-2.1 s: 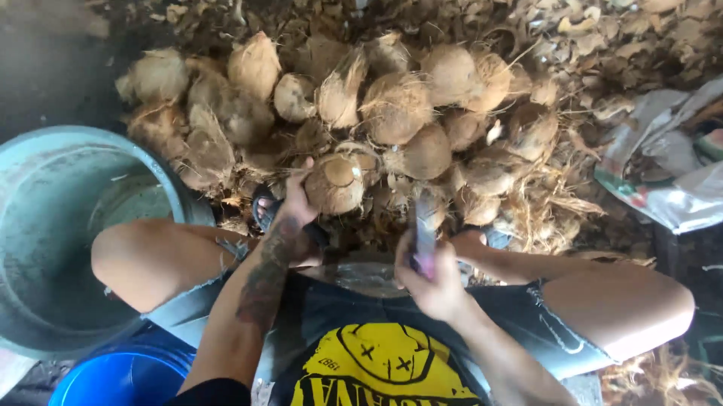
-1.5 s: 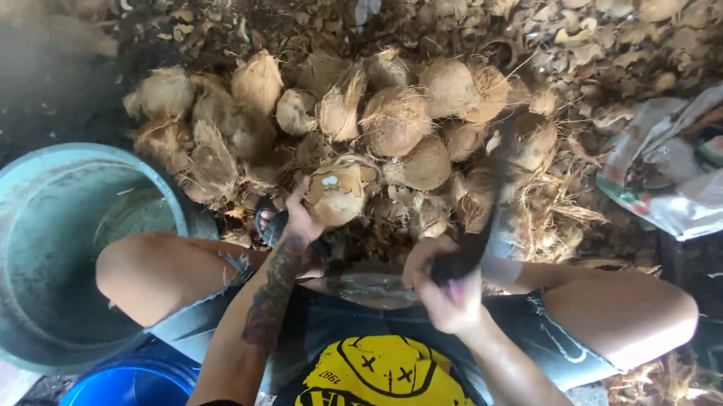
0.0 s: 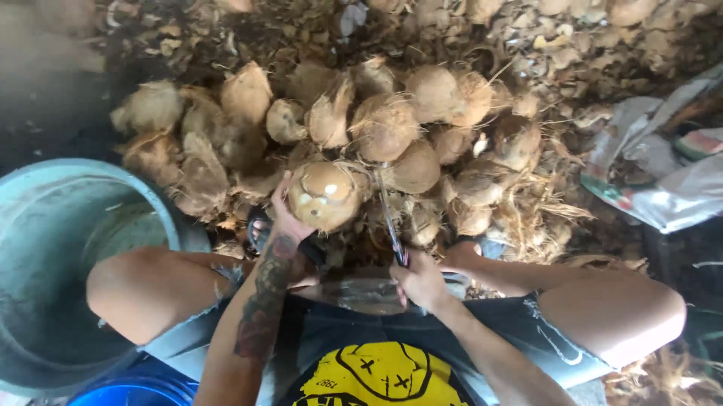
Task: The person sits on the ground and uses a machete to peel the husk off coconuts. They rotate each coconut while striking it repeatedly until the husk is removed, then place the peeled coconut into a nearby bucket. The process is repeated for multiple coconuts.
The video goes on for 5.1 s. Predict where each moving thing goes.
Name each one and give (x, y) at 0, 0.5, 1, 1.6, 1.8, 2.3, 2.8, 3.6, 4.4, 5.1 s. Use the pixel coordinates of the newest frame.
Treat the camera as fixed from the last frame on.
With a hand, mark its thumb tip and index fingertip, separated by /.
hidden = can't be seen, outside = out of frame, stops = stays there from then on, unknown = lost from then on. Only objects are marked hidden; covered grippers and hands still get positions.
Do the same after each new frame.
round brown coconut: (324, 196) (324, 193) (330, 194) (334, 184) (334, 182) (328, 179) (334, 185) (331, 187) (324, 181) (327, 189)
curved machete with pink handle: (390, 223) (382, 227) (373, 228) (405, 244) (430, 214) (399, 220) (375, 233) (504, 291) (387, 243) (403, 235)
left hand: (297, 159)/(320, 159) (288, 166)/(313, 166) (303, 168)/(320, 166) (301, 155)/(330, 153) (294, 156)/(329, 152) (291, 162)/(316, 153) (304, 171)/(322, 168) (303, 170)/(320, 170) (290, 154)/(316, 153) (295, 164)/(322, 164)
right hand: (394, 272)/(398, 289) (388, 277)/(388, 285) (383, 280)/(387, 279) (397, 269)/(396, 270) (404, 259)/(405, 265) (394, 259)/(392, 266) (376, 279)/(379, 282) (369, 286)/(363, 288) (381, 267)/(380, 279) (389, 261)/(388, 262)

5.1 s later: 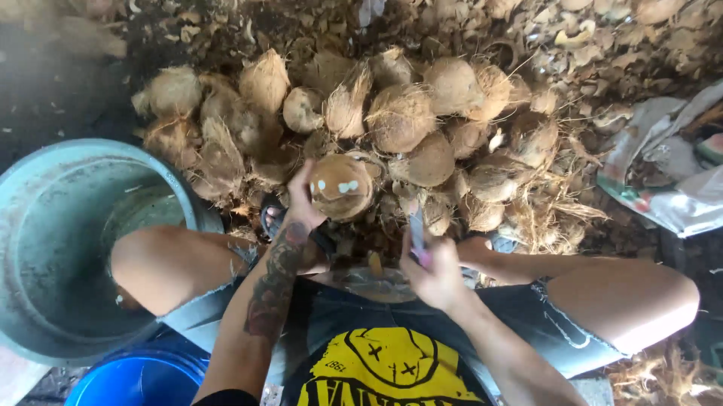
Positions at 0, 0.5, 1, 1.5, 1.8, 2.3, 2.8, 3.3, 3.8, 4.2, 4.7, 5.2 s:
round brown coconut: (340, 187) (331, 184) (321, 172) (339, 190) (334, 183) (337, 194) (326, 184) (329, 180) (326, 180) (337, 195) (333, 189) (329, 169)
curved machete with pink handle: (417, 231) (410, 216) (401, 221) (386, 236) (507, 278) (485, 225) (455, 208) (406, 215) (410, 216) (378, 235) (386, 232) (445, 191)
left hand: (310, 161)/(335, 162) (302, 160)/(326, 159) (275, 147)/(307, 139) (311, 167)/(331, 166) (306, 167)/(322, 165) (314, 164)/(332, 167) (297, 161)/(318, 159) (300, 161)/(318, 158) (300, 157)/(319, 154) (316, 166)/(330, 167) (311, 166)/(334, 171) (290, 160)/(338, 151)
right hand: (403, 257)/(401, 258) (399, 254)/(401, 271) (394, 259)/(392, 264) (385, 271)/(385, 273) (396, 256)/(399, 256) (413, 251)/(418, 256) (409, 249)/(412, 261) (395, 254)/(398, 267) (400, 251)/(403, 265) (385, 277)/(390, 281) (388, 264)/(387, 265) (395, 282)/(403, 272)

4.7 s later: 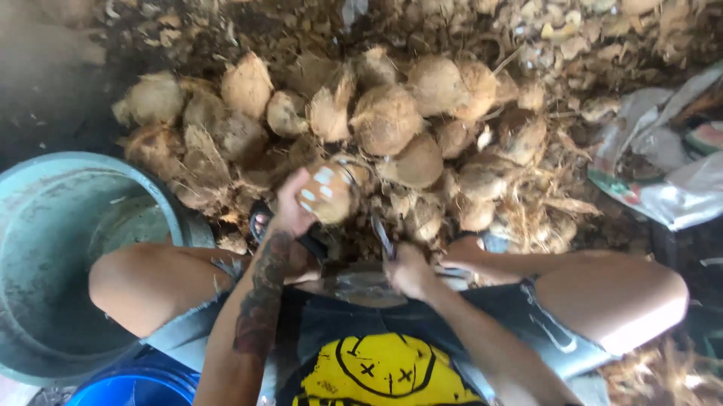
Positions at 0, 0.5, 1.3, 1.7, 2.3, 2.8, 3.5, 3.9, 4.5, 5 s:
round brown coconut: (328, 193) (323, 173) (335, 193) (331, 192) (336, 212) (329, 196) (331, 196) (334, 201) (329, 196) (326, 197)
curved machete with pink handle: (383, 235) (436, 199) (443, 302) (402, 225) (425, 230) (363, 237) (374, 238) (398, 243) (393, 241) (373, 240)
left hand: (304, 171)/(328, 174) (283, 166)/(331, 154) (315, 173)/(324, 165) (303, 167)/(327, 169) (316, 182)/(335, 187) (302, 171)/(326, 172) (310, 173)/(333, 172) (303, 171)/(326, 169) (291, 167)/(317, 162) (304, 179)/(315, 170)
right hand: (386, 267)/(384, 268) (388, 293)/(396, 283) (381, 291)/(380, 290) (391, 268)/(390, 281) (400, 283)/(403, 292) (378, 286)/(385, 284) (386, 287)/(391, 290) (396, 271)/(398, 276) (385, 273)/(387, 273) (381, 279)/(380, 283)

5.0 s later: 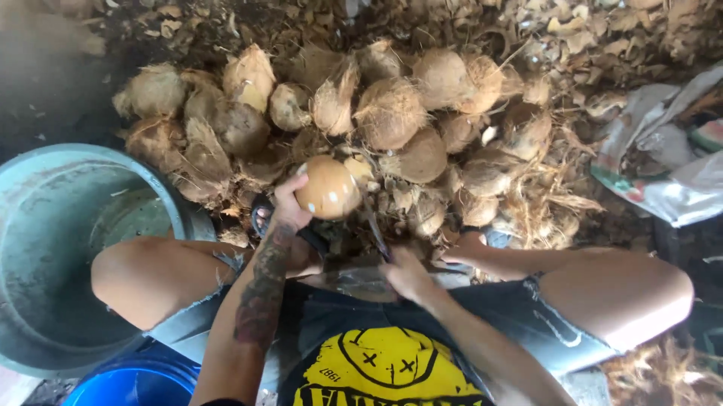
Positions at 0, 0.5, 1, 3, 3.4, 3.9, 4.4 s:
round brown coconut: (329, 187) (338, 184) (332, 172) (335, 178) (329, 163) (340, 174) (324, 172)
curved machete with pink handle: (376, 231) (394, 246) (348, 222) (387, 227) (387, 212) (390, 221) (397, 207)
left hand: (306, 170)/(318, 161) (326, 183)/(329, 171) (304, 166)/(328, 149) (309, 159)/(333, 159) (296, 147)/(330, 140) (304, 151)/(331, 144) (287, 158)/(316, 153)
right hand: (383, 270)/(383, 274) (379, 258)/(380, 259) (350, 291)/(346, 282) (393, 268)/(392, 266) (380, 279)/(380, 273) (389, 259)/(390, 260) (395, 257)/(395, 259)

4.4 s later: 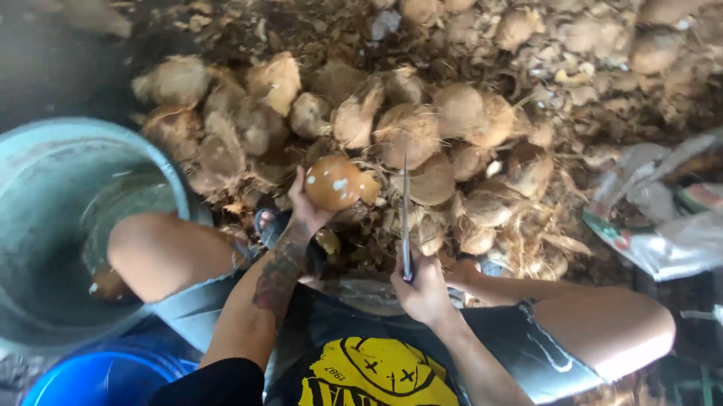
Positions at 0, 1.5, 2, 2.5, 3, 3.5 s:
round brown coconut: (336, 183) outside outside outside outside outside
curved machete with pink handle: (406, 226) (183, 207) outside outside outside outside
left hand: (302, 163)/(330, 163) outside outside outside outside outside
right hand: (397, 274)/(398, 275) (239, 278)/(234, 270) outside outside outside/(214, 405) outside

